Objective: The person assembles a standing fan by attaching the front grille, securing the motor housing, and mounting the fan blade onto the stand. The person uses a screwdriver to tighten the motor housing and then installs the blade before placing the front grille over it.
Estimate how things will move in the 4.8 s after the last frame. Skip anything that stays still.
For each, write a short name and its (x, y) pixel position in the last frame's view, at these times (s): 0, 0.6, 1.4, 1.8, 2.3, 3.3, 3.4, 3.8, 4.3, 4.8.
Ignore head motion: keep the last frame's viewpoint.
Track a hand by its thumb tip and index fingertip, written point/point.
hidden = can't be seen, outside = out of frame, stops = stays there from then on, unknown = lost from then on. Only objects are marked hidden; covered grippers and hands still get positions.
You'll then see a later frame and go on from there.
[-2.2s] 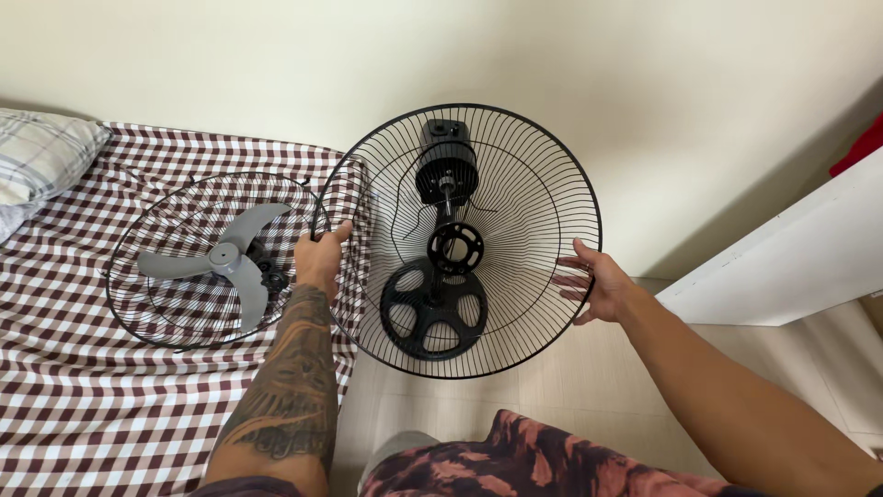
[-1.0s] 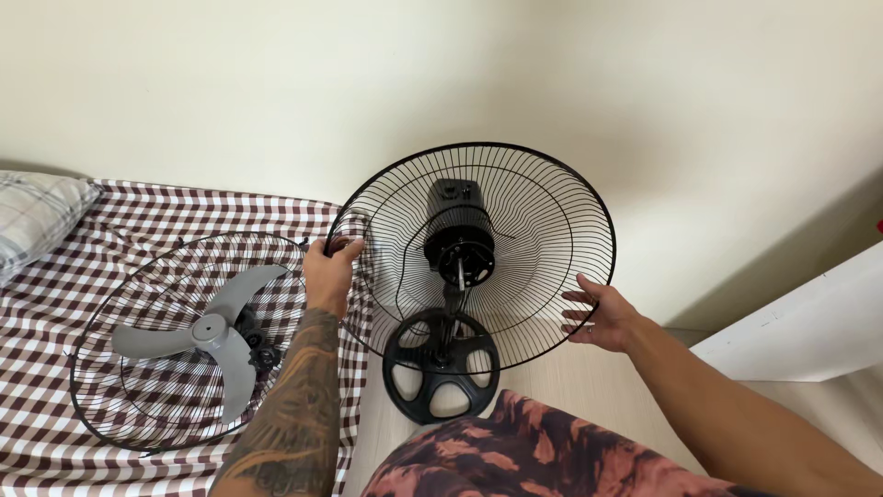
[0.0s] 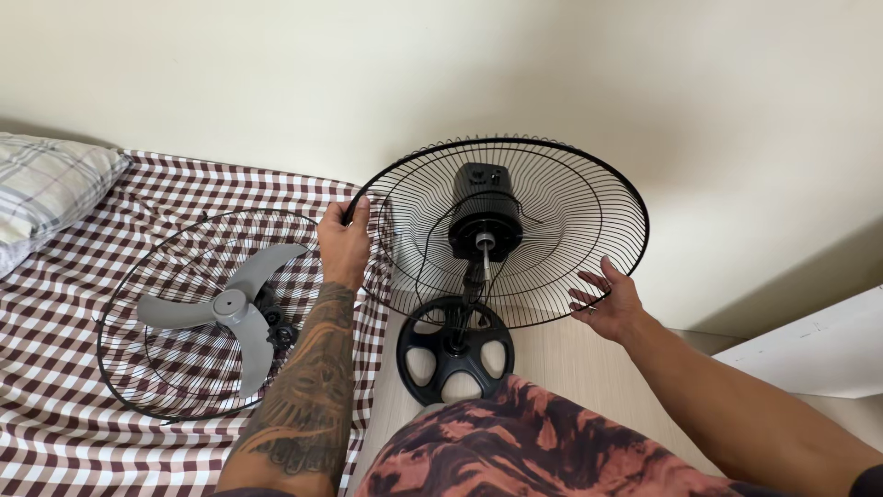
black wire rear fan grille: (493, 233) (497, 236) (497, 239) (492, 236) (490, 231) (496, 231) (499, 230) (516, 218) (535, 216) (541, 213)
left hand: (365, 200)/(365, 214) (370, 199)/(369, 211) (375, 221)/(319, 236) (483, 238)/(490, 256) (480, 232)/(471, 261) (472, 236)/(455, 274) (474, 237)/(467, 267) (429, 299)/(425, 312) (431, 290)/(435, 298) (446, 284)/(461, 298)
right hand: (606, 257)/(581, 275) (608, 259)/(583, 277) (608, 259)/(586, 283) (608, 256)/(589, 282) (511, 230)/(496, 251) (511, 235)/(505, 258) (516, 233)/(508, 252) (532, 223)/(513, 259) (551, 221)/(525, 246) (549, 218)/(526, 234)

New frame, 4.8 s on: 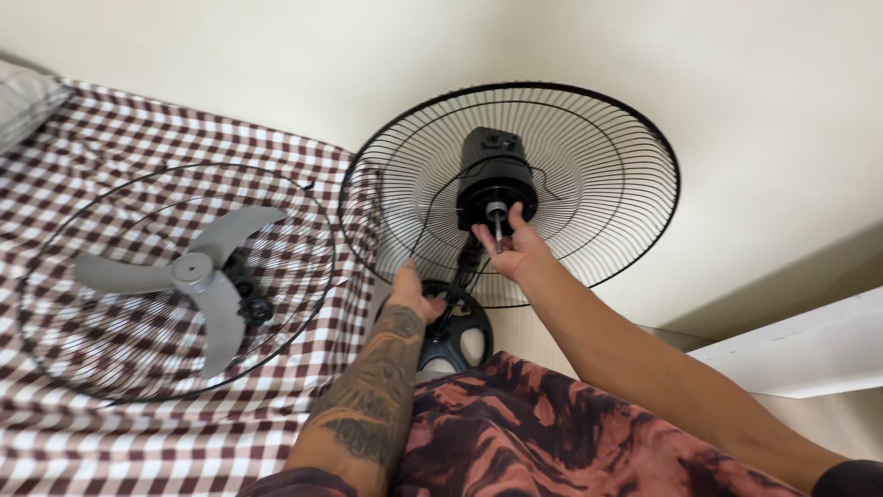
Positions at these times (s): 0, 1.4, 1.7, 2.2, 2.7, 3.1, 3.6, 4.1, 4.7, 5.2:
black wire rear fan grille: (508, 196) (501, 207) (495, 208) (488, 204) (489, 208) (488, 208) (493, 208) stops
black plastic grille lock nut: (257, 311) (445, 256) (465, 246) (477, 250) (503, 254) (506, 265) (513, 223) (504, 214) (509, 207) (508, 207)
left hand: (407, 263)/(422, 279) (443, 257)/(434, 271) (477, 227)/(472, 245) (484, 206)/(477, 229) (482, 210)/(468, 235) (488, 202)/(479, 228) (492, 200)/(483, 233) stops
right hand: (516, 203)/(491, 217) (509, 214)/(489, 229) (504, 214)/(482, 232) (485, 245)/(480, 239) (477, 267)/(475, 263) (495, 283)/(492, 265) (514, 224)/(501, 229) (506, 219)/(498, 232) (497, 216)/(499, 226) (506, 216)/(496, 228)

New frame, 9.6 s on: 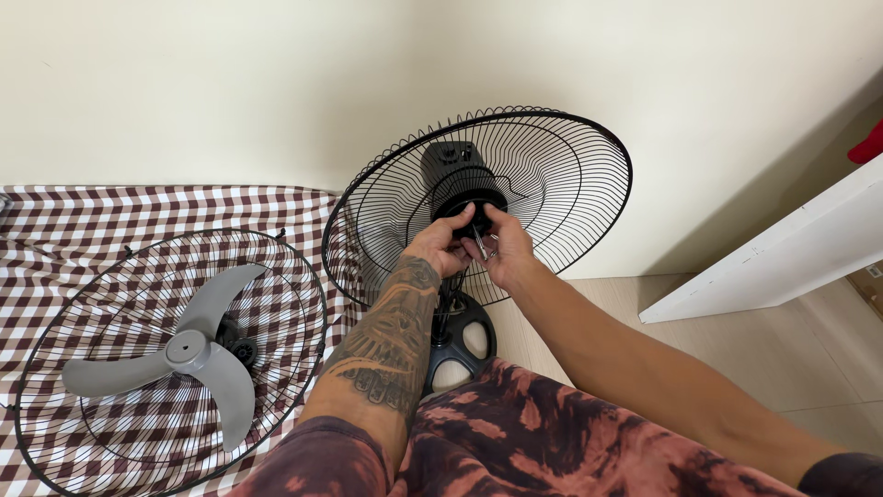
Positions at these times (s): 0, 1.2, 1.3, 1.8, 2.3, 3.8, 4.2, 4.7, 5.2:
left hand: (469, 207)/(467, 220) (451, 198)/(454, 231) (454, 195)/(457, 231) (453, 192)/(465, 228) (453, 191)/(464, 231) (455, 192)/(465, 234) (456, 194)/(453, 241) (456, 193)/(452, 236) (451, 189)/(454, 224)
right hand: (490, 211)/(486, 219) (466, 220)/(482, 225) (464, 223)/(483, 229) (486, 219)/(480, 227) (491, 218)/(474, 231) (492, 219)/(468, 232) (490, 240)/(494, 247) (489, 227)/(489, 227) (492, 222)/(494, 228)

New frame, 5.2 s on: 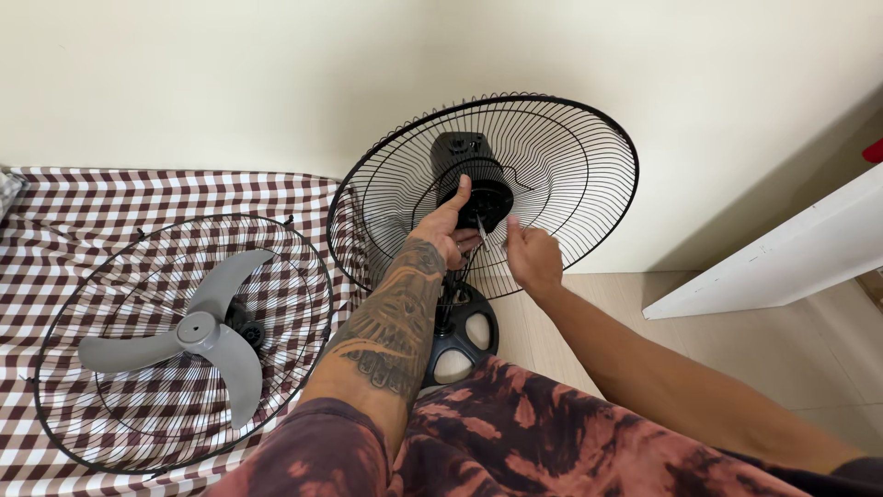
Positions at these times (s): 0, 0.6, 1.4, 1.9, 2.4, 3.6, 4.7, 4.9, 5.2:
left hand: (463, 174)/(464, 210) (464, 176)/(463, 214) (470, 175)/(465, 226) (467, 175)/(469, 223) (467, 177)/(462, 229) (471, 178)/(465, 231) (462, 179)/(467, 227) (462, 180)/(469, 225) (464, 181)/(459, 226)
right hand: (504, 207)/(505, 213) (491, 206)/(501, 224) (502, 203)/(493, 219) (493, 215)/(473, 221) (489, 200)/(481, 222) (475, 209)/(485, 222) (488, 213)/(476, 226) (494, 212)/(465, 229) (495, 190)/(493, 200)

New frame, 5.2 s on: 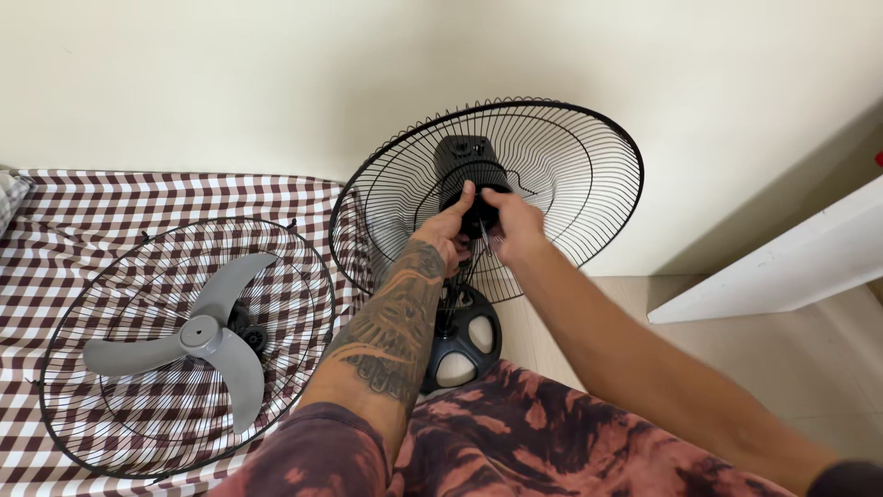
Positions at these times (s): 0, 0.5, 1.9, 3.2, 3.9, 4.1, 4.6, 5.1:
black plastic grille lock nut: (481, 215) (488, 215) (509, 269) (516, 195) (497, 247) (492, 241) (485, 217) (484, 216)
left hand: (470, 181)/(465, 226) (474, 180)/(468, 225) (471, 181)/(467, 228) (468, 178)/(472, 220) (465, 187)/(481, 212) (468, 192)/(480, 210) (472, 195)/(481, 217) (471, 195)/(480, 221)
right hand: (501, 190)/(499, 200) (541, 224)/(507, 234) (521, 246)/(492, 270) (536, 213)/(515, 199) (505, 245)/(499, 239) (489, 226)/(488, 228) (489, 199)/(490, 213) (494, 200)/(489, 212)

